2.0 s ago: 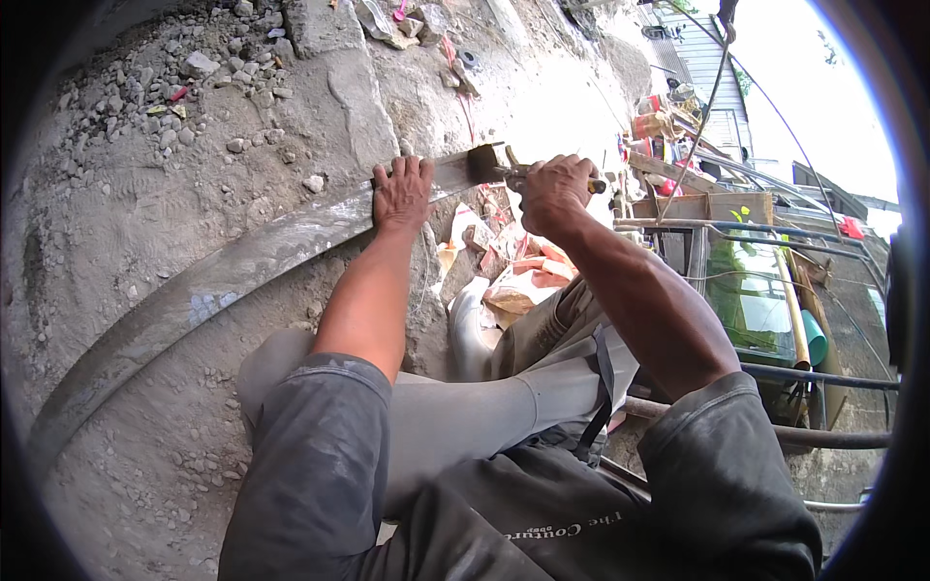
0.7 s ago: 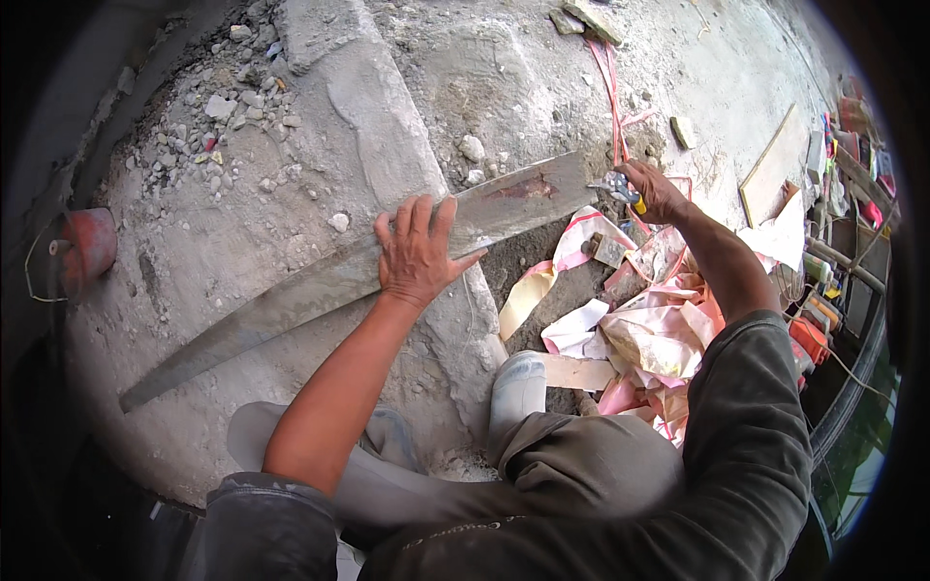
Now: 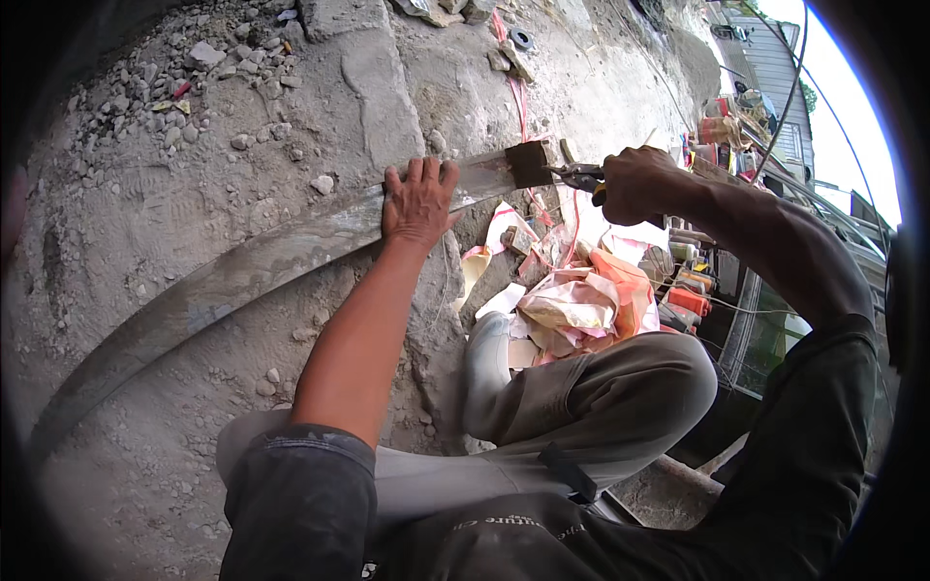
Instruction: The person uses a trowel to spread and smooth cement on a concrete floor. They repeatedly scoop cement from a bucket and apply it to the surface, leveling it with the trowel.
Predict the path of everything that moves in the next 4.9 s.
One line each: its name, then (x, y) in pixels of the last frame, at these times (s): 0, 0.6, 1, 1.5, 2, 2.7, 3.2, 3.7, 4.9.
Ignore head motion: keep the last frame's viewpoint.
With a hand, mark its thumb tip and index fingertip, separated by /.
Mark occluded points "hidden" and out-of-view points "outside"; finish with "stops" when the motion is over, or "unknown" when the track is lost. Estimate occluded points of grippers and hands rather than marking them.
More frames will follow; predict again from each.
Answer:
yellow-handled tin snips: (584, 177) (589, 168) (585, 165) (538, 174) (591, 169) (582, 168) (574, 171) (543, 176) (577, 175)
small sheet metal piece: (527, 164) (528, 160) (521, 166) (497, 178) (531, 161) (525, 159) (514, 167) (496, 173) (523, 160)
left hand: (456, 211)/(448, 164) (462, 207)/(452, 157) (451, 216)/(435, 167) (445, 225)/(431, 173) (452, 212)/(440, 165) (461, 208)/(450, 157) (449, 216)/(435, 167) (446, 218)/(432, 168) (462, 203)/(452, 152)
right hand: (618, 204)/(625, 200) (631, 189)/(624, 161) (618, 169)/(597, 151) (550, 179)/(536, 160) (631, 186)/(619, 168) (626, 191)/(615, 161) (605, 178)/(587, 159) (563, 183)/(547, 163) (604, 205)/(607, 182)

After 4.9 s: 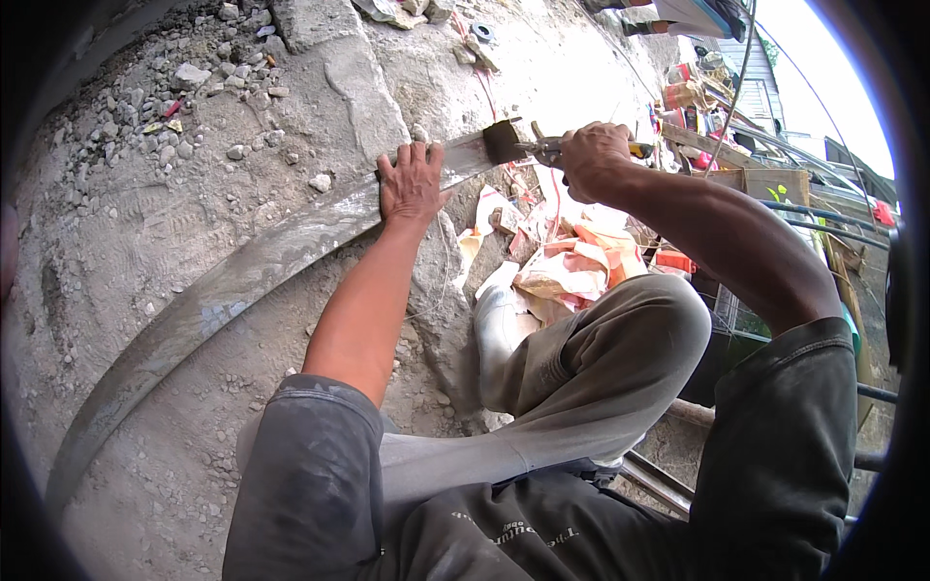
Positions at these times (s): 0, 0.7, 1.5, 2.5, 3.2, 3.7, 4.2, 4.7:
yellow-handled tin snips: (552, 150) (529, 159) (563, 149) (563, 147) (524, 160) (562, 145) (553, 145) (547, 151)
small sheet metal piece: (501, 142) (480, 161) (506, 140) (503, 142) (473, 157) (509, 140) (499, 143) (494, 152)
left hand: (450, 191)/(434, 145) (438, 206)/(418, 159) (437, 196)/(421, 153) (444, 195)/(424, 152) (433, 204)/(417, 158) (440, 193)/(425, 152) (448, 191)/(434, 145) (443, 201)/(424, 156)
right hand: (581, 172)/(581, 152) (545, 162)/(529, 145) (594, 169)/(589, 146) (601, 158)/(577, 137) (545, 170)/(527, 147) (596, 161)/(592, 139) (593, 151)/(583, 131) (578, 157)/(557, 137)

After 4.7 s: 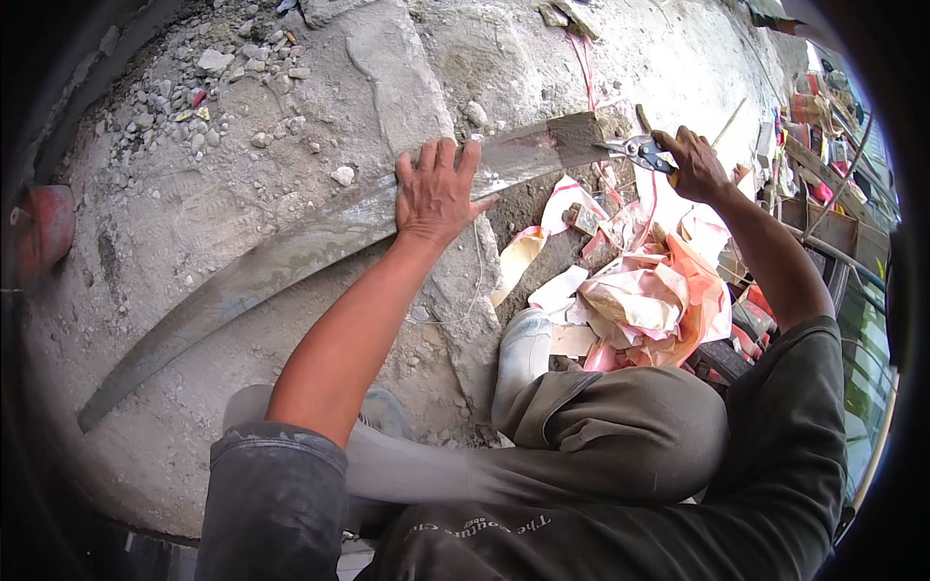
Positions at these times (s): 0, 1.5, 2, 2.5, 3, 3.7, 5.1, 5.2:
yellow-handled tin snips: (642, 151) (647, 166) (610, 157) (651, 164) (647, 160) (629, 158) (610, 164) (622, 163)
small sheet metal piece: (577, 139) (574, 140) (562, 140) (577, 138) (575, 140) (562, 139) stops
right hand: (678, 166)/(657, 136) (692, 207)/(679, 160) (622, 173)/(614, 142) (690, 193)/(682, 165) (691, 182)/(678, 154) (656, 177)/(640, 149) (617, 184)/(615, 151) (642, 187)/(631, 152)

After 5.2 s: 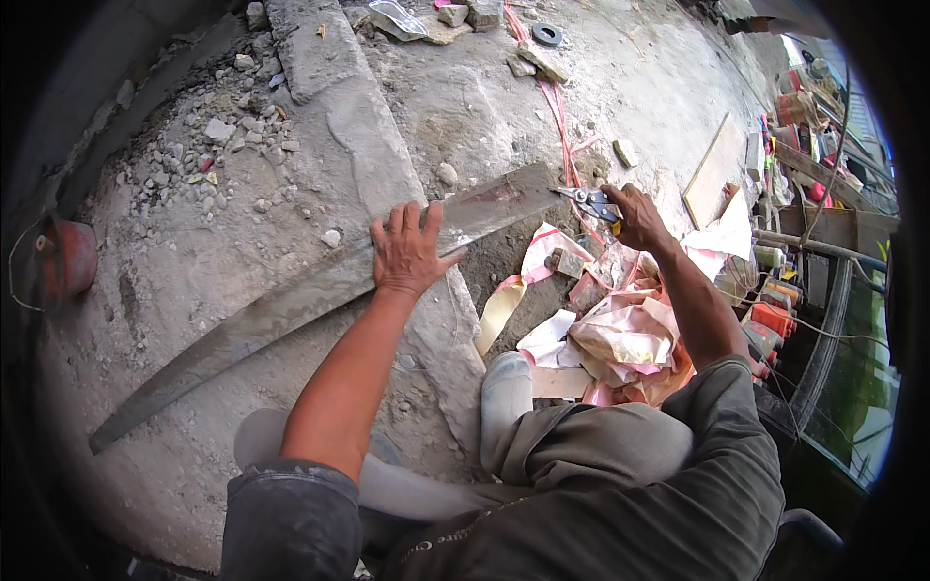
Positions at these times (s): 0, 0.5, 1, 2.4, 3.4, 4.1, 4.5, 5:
yellow-handled tin snips: (596, 203) (579, 200) (582, 206) (599, 206) (608, 287) (673, 408) (566, 321) (568, 280)
small sheet metal piece: (535, 187) (529, 194) (528, 184) (531, 183) (595, 207) hidden hidden hidden
left hand: (459, 254)/(434, 206) (460, 250)/(433, 202) (458, 251)/(432, 203) (455, 251)/(428, 204) (445, 252)/(418, 204) (435, 234)/(407, 185) (450, 245)/(421, 197) (434, 290)/(390, 245)
right hand: (618, 224)/(603, 191) (629, 211)/(631, 196) (589, 226)/(586, 190) (619, 233)/(612, 203) (589, 321)/(609, 297) (684, 406)/(676, 395) (561, 365)/(569, 324) (582, 345)/(576, 284)

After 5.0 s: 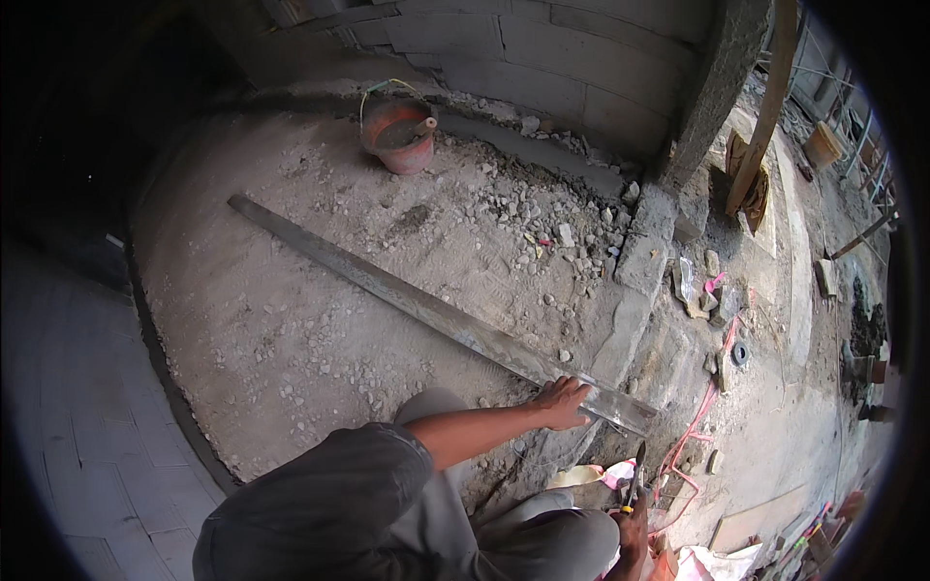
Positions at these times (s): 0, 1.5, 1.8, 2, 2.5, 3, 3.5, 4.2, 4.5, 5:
yellow-handled tin snips: (635, 482) (101, 138) (104, 109) (98, 101) (128, 68) (204, 9) (260, 21) outside outside hidden
left hand: (582, 426)/(585, 388) (95, 147)/(114, 138) (93, 120)/(113, 112) (86, 111)/(102, 100) (115, 79)/(124, 81) (188, 16)/(192, 22) (246, 27)/(251, 32) outside outside outside
right hand: (610, 518)/(634, 490) (81, 156)/(106, 140) (84, 125)/(110, 110) (88, 104)/(109, 88) (125, 68)/(134, 58) (199, 12)/(207, 6) (261, 13)/(269, 12) (235, 155)/(238, 167) (237, 150)/(242, 162) (189, 153)/(187, 160)

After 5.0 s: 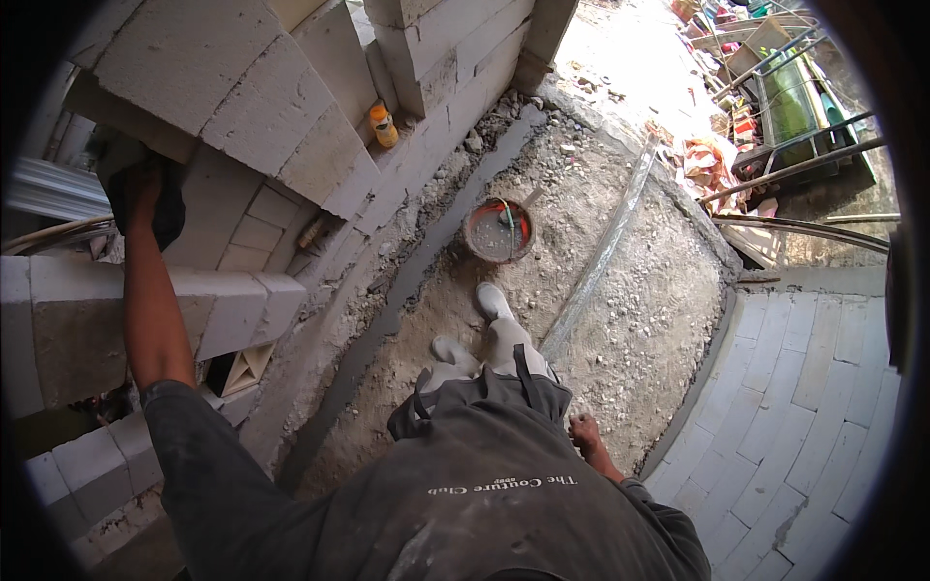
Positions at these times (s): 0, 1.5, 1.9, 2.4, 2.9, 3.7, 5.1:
red cement bucket: (498, 231) (485, 250) (446, 317) (438, 353) (439, 354) (439, 350) (431, 331)
wooden-handled trowel: (517, 211) (517, 211) (517, 211) (517, 211) (444, 335) (476, 280) (496, 269)
left hand: (158, 160)/(146, 166) (484, 314)/(485, 315) (442, 314)/(452, 320) (439, 377)/(445, 378) (444, 392)/(445, 395) (445, 381)/(433, 389) (403, 241)/(384, 252)
right hand: (572, 415)/(573, 418) (482, 271)/(486, 271) (460, 333)/(459, 332) (423, 321)/(422, 313) (429, 333)/(430, 327) (500, 283)/(498, 273) (475, 138)/(483, 133)

